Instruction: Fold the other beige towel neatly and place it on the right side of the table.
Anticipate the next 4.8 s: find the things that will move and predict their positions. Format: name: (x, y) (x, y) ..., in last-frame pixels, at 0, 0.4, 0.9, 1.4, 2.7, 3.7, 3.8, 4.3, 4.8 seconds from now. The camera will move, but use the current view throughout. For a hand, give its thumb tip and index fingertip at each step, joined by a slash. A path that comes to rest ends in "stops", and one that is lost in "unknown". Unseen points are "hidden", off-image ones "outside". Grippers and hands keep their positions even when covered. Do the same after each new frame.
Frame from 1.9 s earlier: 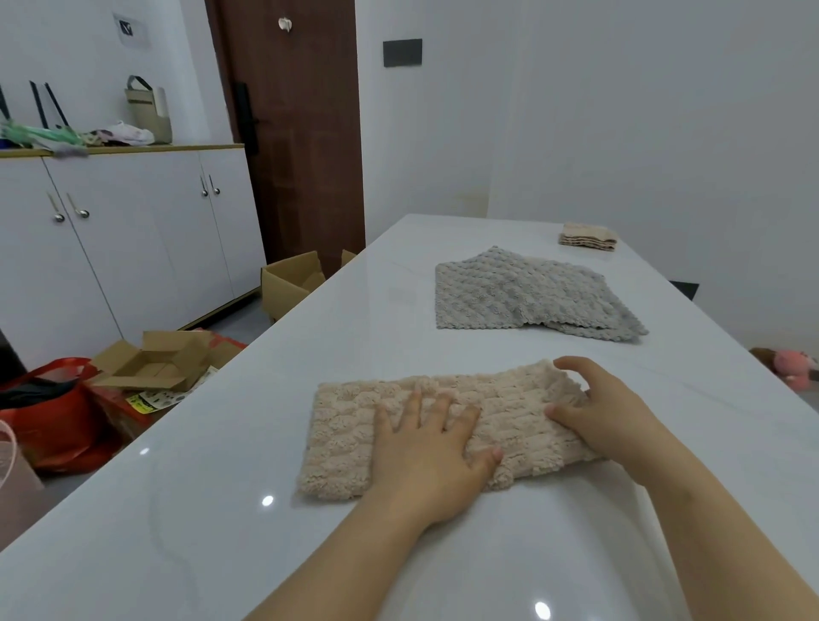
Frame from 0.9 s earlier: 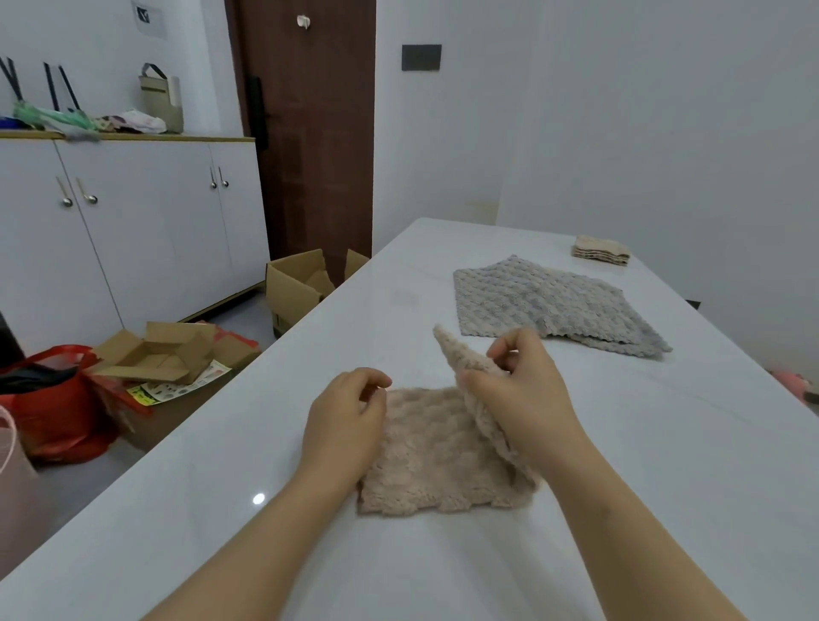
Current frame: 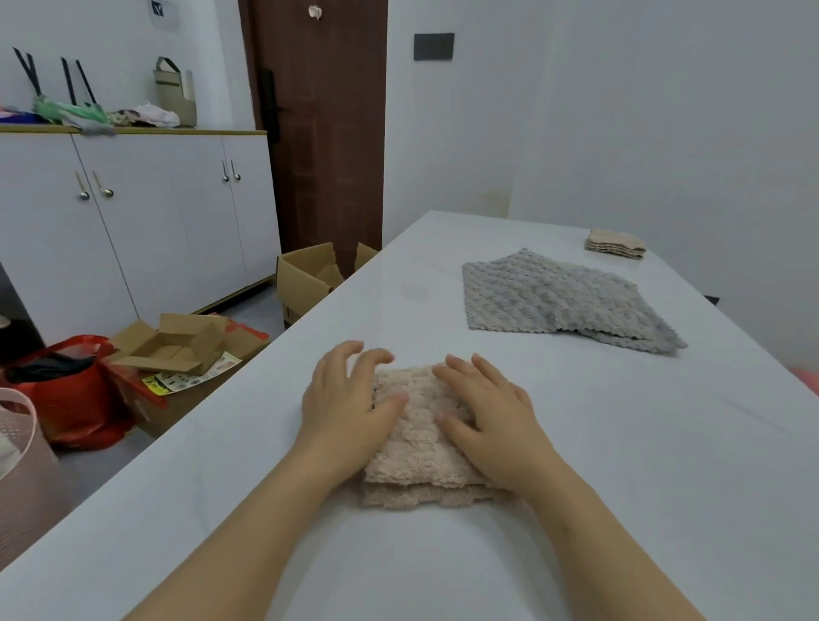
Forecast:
beige textured towel: (422, 435) (436, 443) (436, 435) (532, 424) outside (673, 281) (672, 284) (682, 292) (685, 294)
left hand: (400, 382)/(394, 351) (413, 422)/(413, 385) (422, 434)/(357, 415) (508, 405)/(460, 408) outside (670, 278)/(654, 265) (673, 281)/(654, 266) (697, 293)/(664, 286) (681, 277)/(661, 275)
right hand: (439, 404)/(429, 358) (445, 411)/(435, 388) (451, 424)/(500, 414) (571, 403)/(563, 406) outside (683, 276)/(676, 274) (679, 278)/(672, 275) (691, 280)/(672, 282) (679, 250)/(666, 249)

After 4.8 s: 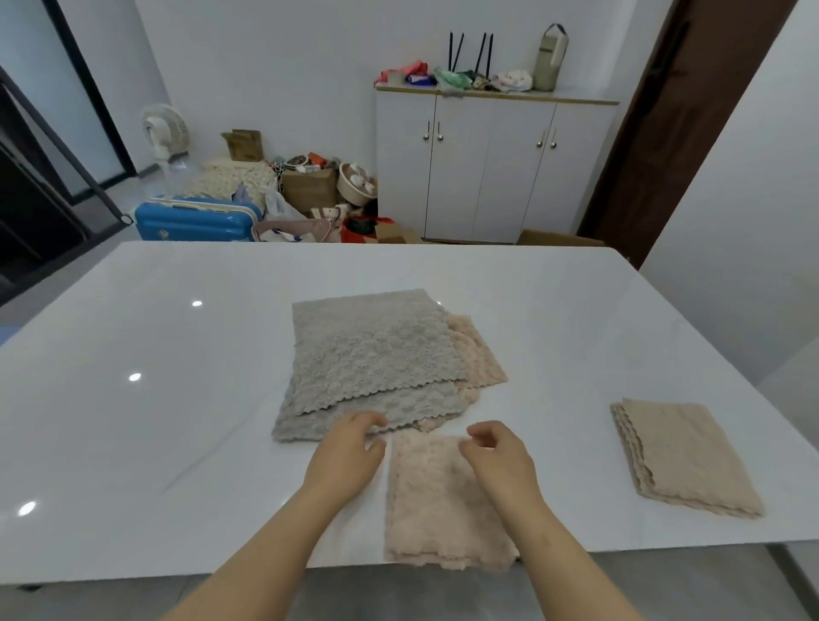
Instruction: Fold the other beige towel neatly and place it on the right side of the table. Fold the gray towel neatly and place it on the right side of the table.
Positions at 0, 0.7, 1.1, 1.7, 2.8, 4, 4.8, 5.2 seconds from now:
gray textured towel: (371, 346) (371, 346) (371, 346) (371, 346) (366, 351) (238, 308) (238, 314) (240, 316)
left hand: (382, 433)/(388, 415) (266, 364)/(283, 364) (102, 407)/(125, 406) (54, 332)/(76, 336) (299, 315)/(318, 312) (164, 270)/(167, 271) (180, 280)/(193, 292) (171, 300)/(196, 300)
right hand: (465, 439)/(463, 424) (277, 390)/(273, 385) (96, 445)/(99, 438) (52, 375)/(58, 373) (263, 357)/(285, 357) (156, 335)/(175, 329) (160, 320)/(168, 329) (155, 319)/(162, 333)

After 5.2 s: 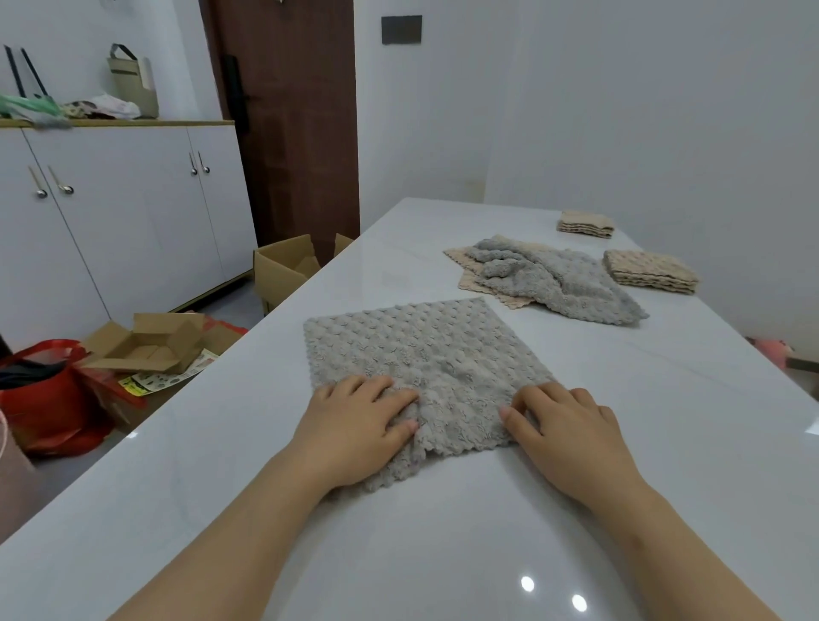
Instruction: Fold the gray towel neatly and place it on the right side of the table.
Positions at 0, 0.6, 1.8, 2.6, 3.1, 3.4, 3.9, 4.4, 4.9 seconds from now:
gray textured towel: (422, 378) (455, 431) (465, 443) (476, 421) (479, 397) (474, 399) (473, 407) (460, 424) (446, 449)
left hand: (415, 413)/(422, 383) (438, 436)/(432, 400) (437, 440)/(431, 381) (385, 512)/(410, 457) (386, 387)/(384, 383) (366, 393)/(385, 387) (372, 382)/(369, 393) (359, 382)/(347, 393) (357, 395)/(334, 407)
right hand: (503, 400)/(509, 415) (515, 401)/(520, 383) (505, 432)/(509, 390) (474, 484)/(490, 481) (551, 413)/(551, 408) (538, 394)/(533, 387) (573, 396)/(572, 399) (576, 410)/(572, 385) (573, 414)/(561, 407)

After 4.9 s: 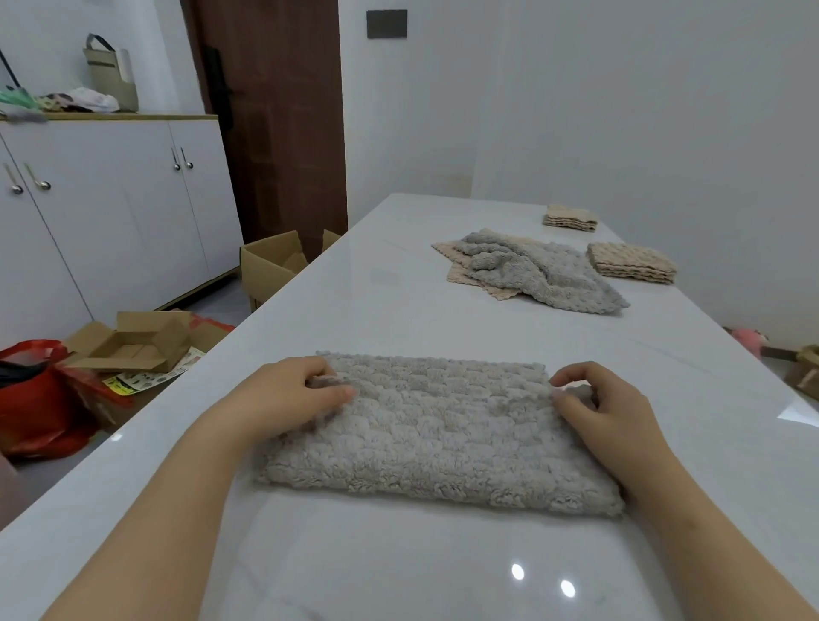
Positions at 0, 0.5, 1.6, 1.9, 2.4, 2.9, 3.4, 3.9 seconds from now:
gray textured towel: (438, 431) (432, 406) (435, 409) (435, 414) (425, 404) (424, 401) (419, 405) (416, 405)
left hand: (350, 383)/(328, 396) (334, 334)/(331, 350) (331, 339)/(330, 349) (337, 351)/(329, 349) (318, 327)/(326, 330) (322, 324)/(315, 327) (316, 327)/(317, 331) (315, 334)/(321, 333)
right hand: (558, 397)/(547, 390) (550, 336)/(547, 322) (529, 363)/(526, 366) (524, 364)/(525, 361) (522, 345)/(528, 347) (517, 342)/(528, 351) (507, 362)/(514, 363) (490, 381)/(490, 378)

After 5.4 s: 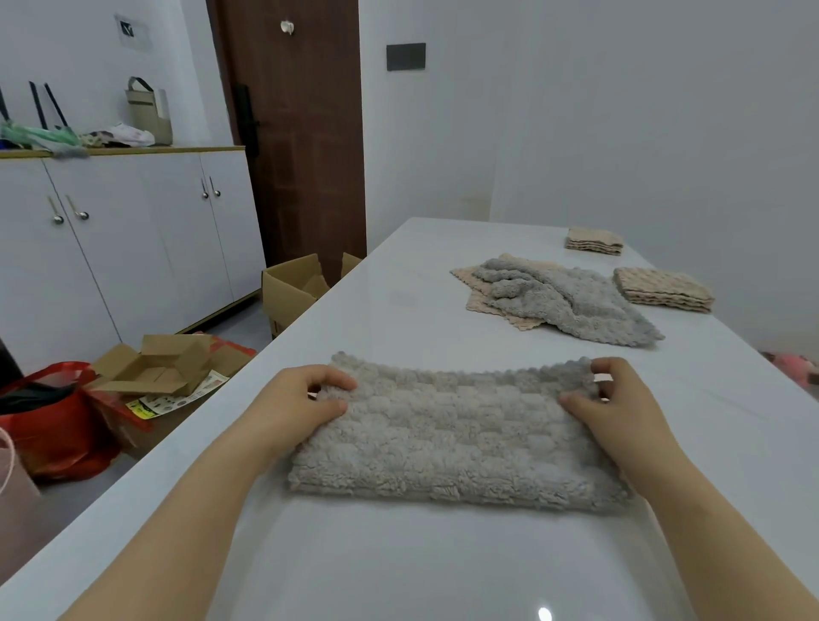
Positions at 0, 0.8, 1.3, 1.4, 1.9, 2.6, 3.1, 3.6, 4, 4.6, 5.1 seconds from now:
gray textured towel: (458, 435) (475, 432) (483, 431) (480, 433) (425, 432) (402, 428) (413, 430) (404, 427) (421, 457) (625, 499) (791, 517)
left hand: (348, 400)/(359, 388) (489, 453)/(475, 402) (460, 434)/(449, 380) (449, 443)/(439, 394) (391, 360)/(398, 367) (380, 392)/(374, 411) (396, 408)/(395, 377) (383, 414)/(322, 405) (400, 460)/(360, 465) (636, 519)/(576, 471) outside/(808, 502)
right hand: (560, 393)/(579, 367) (576, 394)/(586, 361) (565, 375)/(569, 332) (556, 367)/(559, 322) (452, 376)/(448, 347) (459, 405)/(453, 408) (441, 433)/(417, 404) (433, 431)/(466, 440) (457, 464)/(486, 474) (717, 499)/(692, 487) outside

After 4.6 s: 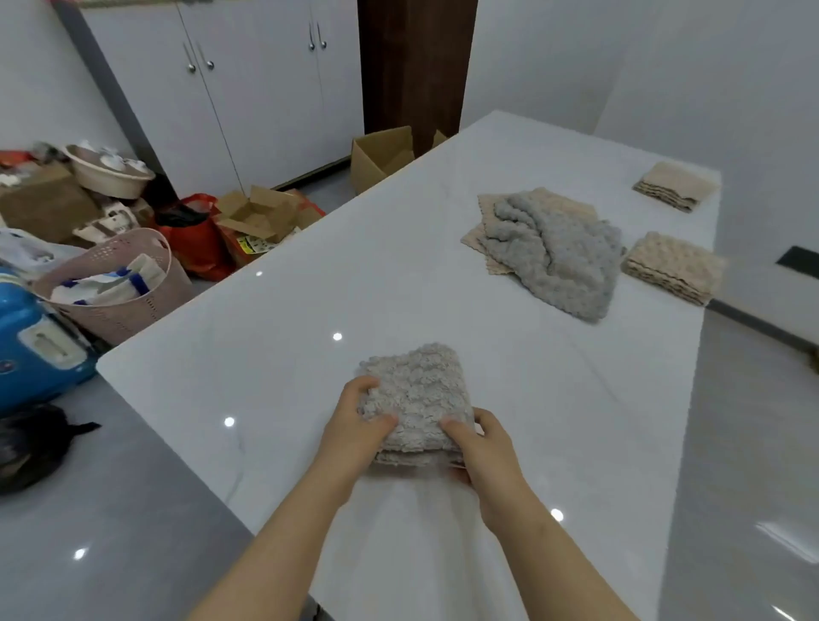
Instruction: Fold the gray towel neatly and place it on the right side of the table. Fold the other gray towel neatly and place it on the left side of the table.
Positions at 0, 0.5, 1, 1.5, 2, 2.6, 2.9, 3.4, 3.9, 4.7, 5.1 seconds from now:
gray textured towel: (416, 402) (486, 444) (586, 380) (617, 401) (617, 410) stops
gray textured towel: (554, 252) (554, 252) (554, 252) (554, 252) (554, 252) (554, 252) (554, 252) (554, 252) (554, 252) (511, 283) (440, 327)
left hand: (397, 409)/(383, 377) (467, 461)/(467, 434) (581, 392)/(580, 376) (632, 430)/(644, 418) (616, 401)/(606, 387) (414, 477)/(419, 461) (411, 452)/(409, 431) (401, 343)/(406, 331) (473, 270)/(492, 246) (432, 279)/(446, 283) (354, 337)/(367, 345)
right hand: (440, 417)/(444, 409) (531, 466)/(521, 453) (636, 382)/(623, 375) (672, 402)/(647, 389) (658, 373)/(624, 347) (460, 484)/(453, 452) (460, 464)/(451, 441) (441, 368)/(440, 358) (498, 289)/(520, 270) (475, 313)/(470, 317) (396, 362)/(400, 362)

